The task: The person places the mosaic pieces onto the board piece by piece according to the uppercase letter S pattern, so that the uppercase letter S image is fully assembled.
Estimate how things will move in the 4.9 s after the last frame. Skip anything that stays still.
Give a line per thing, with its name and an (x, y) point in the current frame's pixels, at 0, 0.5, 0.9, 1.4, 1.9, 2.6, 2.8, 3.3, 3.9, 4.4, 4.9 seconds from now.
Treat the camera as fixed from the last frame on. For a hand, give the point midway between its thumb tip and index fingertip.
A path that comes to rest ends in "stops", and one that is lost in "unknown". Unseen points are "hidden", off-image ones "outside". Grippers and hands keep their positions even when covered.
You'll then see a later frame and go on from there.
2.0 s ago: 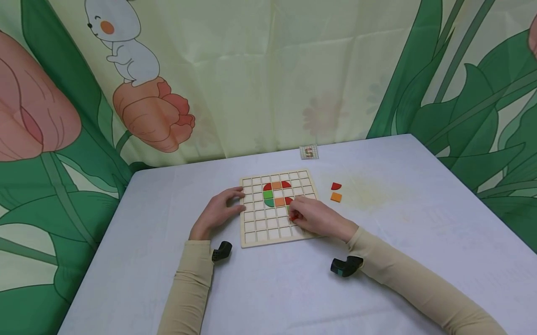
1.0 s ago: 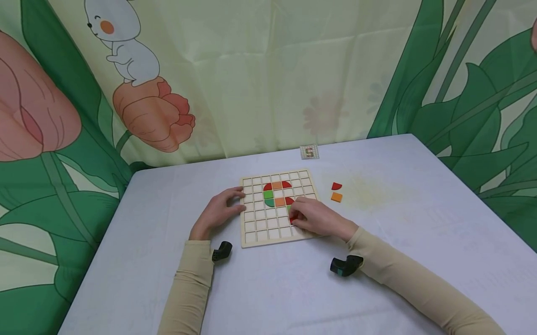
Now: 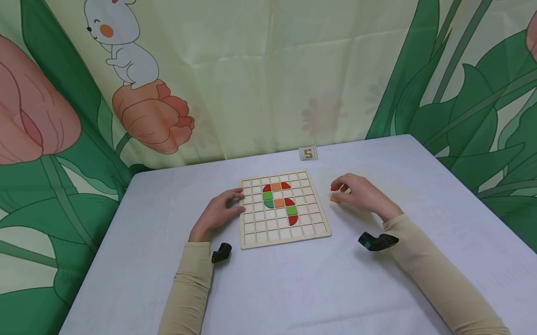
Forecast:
orange square mosaic piece: (334, 198) (334, 198) (334, 198) (335, 198) (335, 199) (330, 198) (323, 200) (294, 219) (283, 222) stops
right hand: (336, 193) (355, 197) (344, 201) (340, 202) (339, 203) (331, 199) (324, 201) (295, 220) (283, 225) stops

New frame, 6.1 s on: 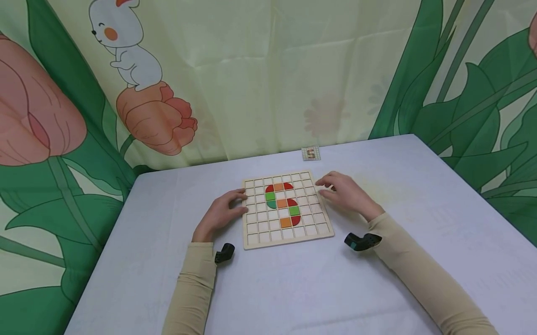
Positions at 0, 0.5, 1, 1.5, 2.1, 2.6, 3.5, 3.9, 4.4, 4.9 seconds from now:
red quarter-circle mosaic piece: (338, 187) (338, 187) (338, 187) (337, 187) (334, 193) (319, 196) (279, 222) (276, 223) stops
right hand: (321, 190) (355, 185) (348, 189) (340, 188) (337, 193) (321, 198) (282, 225) (279, 226) stops

